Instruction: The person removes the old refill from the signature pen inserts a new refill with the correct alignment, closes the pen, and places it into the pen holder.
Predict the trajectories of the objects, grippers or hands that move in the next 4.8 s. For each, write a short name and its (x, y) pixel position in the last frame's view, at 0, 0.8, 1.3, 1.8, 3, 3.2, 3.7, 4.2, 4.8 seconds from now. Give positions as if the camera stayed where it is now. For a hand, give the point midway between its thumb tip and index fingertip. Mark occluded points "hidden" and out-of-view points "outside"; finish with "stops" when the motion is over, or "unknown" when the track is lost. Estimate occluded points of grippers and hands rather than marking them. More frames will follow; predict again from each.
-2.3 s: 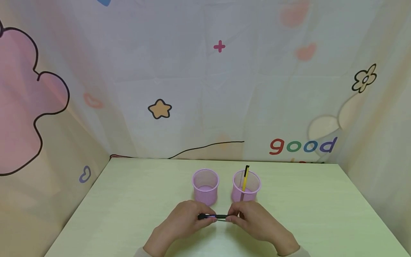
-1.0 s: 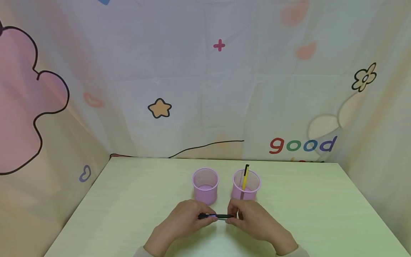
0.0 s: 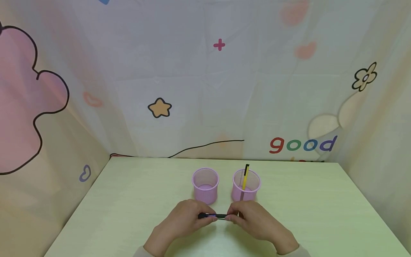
blue and black pen: (222, 216) (221, 217) (221, 217) (221, 215) (222, 207) (222, 206) (223, 202) (224, 198) (226, 193)
left hand: (218, 214) (218, 214) (218, 214) (216, 211) (211, 204) (211, 205) (212, 199) (212, 195) (214, 190)
right hand: (227, 213) (228, 213) (230, 214) (233, 212) (242, 205) (240, 204) (236, 201) (236, 197) (235, 192)

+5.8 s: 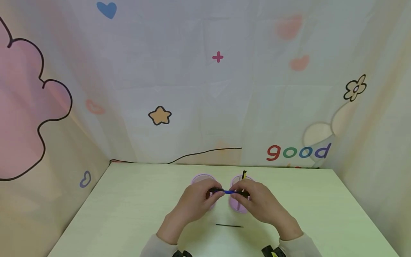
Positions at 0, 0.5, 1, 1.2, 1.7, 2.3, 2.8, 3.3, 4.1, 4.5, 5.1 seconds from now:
blue and black pen: (231, 192) (234, 189) (237, 184) (238, 182) (241, 179) (246, 172) (249, 175) (249, 178) (249, 182) (248, 185) (248, 188)
left hand: (224, 189) (230, 185) (233, 179) (234, 176) (240, 169) (245, 166) (249, 167) (250, 169) (250, 171) stops
right hand: (232, 191) (234, 187) (236, 184) (237, 182) (240, 179) (245, 170) (248, 170) (248, 172) stops

